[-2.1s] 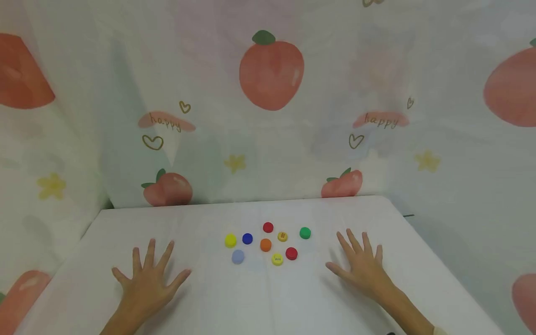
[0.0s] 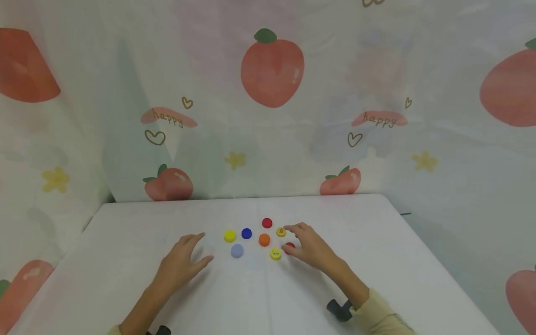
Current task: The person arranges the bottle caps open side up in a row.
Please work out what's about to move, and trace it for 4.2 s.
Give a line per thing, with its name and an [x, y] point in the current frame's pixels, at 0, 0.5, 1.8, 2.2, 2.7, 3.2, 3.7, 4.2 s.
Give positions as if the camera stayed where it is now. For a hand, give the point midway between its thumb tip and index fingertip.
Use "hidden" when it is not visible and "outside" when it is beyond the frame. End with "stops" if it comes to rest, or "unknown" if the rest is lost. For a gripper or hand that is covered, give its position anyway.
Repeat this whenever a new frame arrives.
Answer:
left hand: [219, 244] [222, 243] [233, 248] [238, 249] [240, 250] [241, 251] [242, 252] [240, 247]
right hand: [292, 238] [280, 240] [256, 246] [252, 248] [249, 249] [248, 249] [246, 251] [244, 251]

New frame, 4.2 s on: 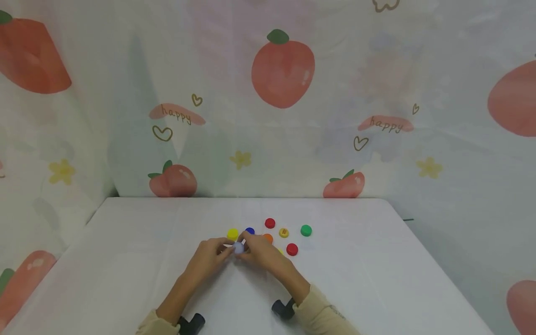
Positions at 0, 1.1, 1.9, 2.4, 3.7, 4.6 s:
light blue bottle cap: [239, 248] [233, 252] [231, 262] [228, 267] [219, 288] [217, 290]
left hand: [244, 247] [240, 250] [238, 258] [238, 265] [231, 288] [225, 267]
right hand: [247, 250] [241, 254] [242, 264] [242, 271] [233, 288] [242, 270]

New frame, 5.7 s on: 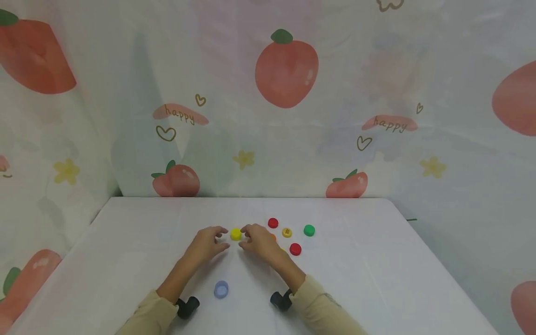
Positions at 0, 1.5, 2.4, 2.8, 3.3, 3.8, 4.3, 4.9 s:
plain yellow bottle cap: [235, 234] [235, 233] [237, 232] [239, 234] [241, 237] [243, 242] [245, 247] [243, 257]
left hand: [239, 238] [243, 233] [245, 233] [247, 232] [250, 235] [251, 243] [251, 247] [252, 256]
right hand: [250, 238] [248, 233] [250, 233] [250, 235] [253, 238] [255, 243] [255, 250] [255, 255]

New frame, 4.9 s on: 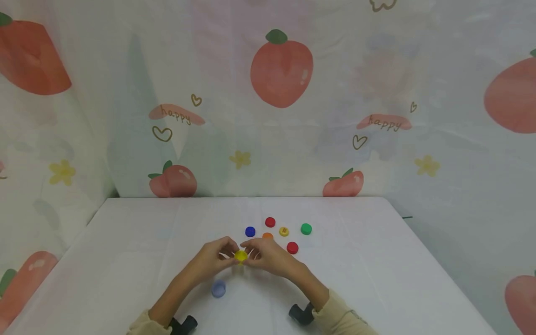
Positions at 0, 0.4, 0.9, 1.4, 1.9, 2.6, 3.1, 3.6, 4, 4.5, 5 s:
plain yellow bottle cap: [240, 256] [241, 269] [238, 278] [237, 282] stops
left hand: [249, 255] [249, 266] [248, 278] [246, 282] [246, 280] [249, 244] [254, 234] [256, 226] [257, 222] [257, 225] [256, 227]
right hand: [252, 254] [250, 269] [249, 278] [248, 282] [248, 282] [264, 250] [264, 231] [262, 224] [261, 225] [261, 228] [260, 231]

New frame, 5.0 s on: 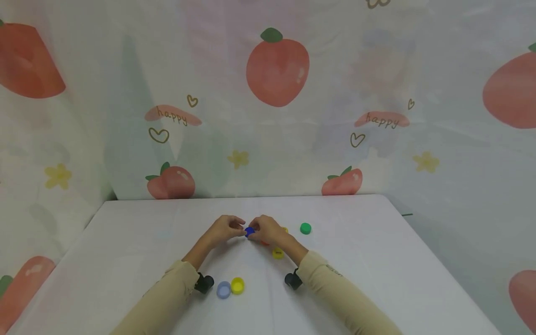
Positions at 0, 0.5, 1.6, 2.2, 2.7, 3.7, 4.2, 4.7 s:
dark blue bottle cap: [250, 231] [249, 231] [249, 230] [248, 235] [252, 242] [256, 262] [255, 272] [255, 279]
left hand: [255, 228] [254, 228] [255, 232] [257, 235] [260, 244] [264, 262] [264, 270] [264, 275]
right hand: [259, 231] [258, 232] [260, 233] [258, 238] [263, 245] [267, 262] [265, 271] [264, 277]

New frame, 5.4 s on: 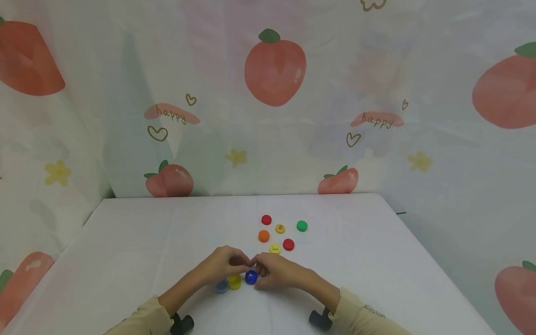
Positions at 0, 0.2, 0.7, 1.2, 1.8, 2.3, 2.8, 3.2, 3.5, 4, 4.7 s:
left hand: [260, 266] [259, 261] [260, 248] [262, 239] [265, 233] stops
right hand: [262, 275] [264, 272] [272, 253] [276, 237] [278, 231] [275, 233] [273, 235] stops

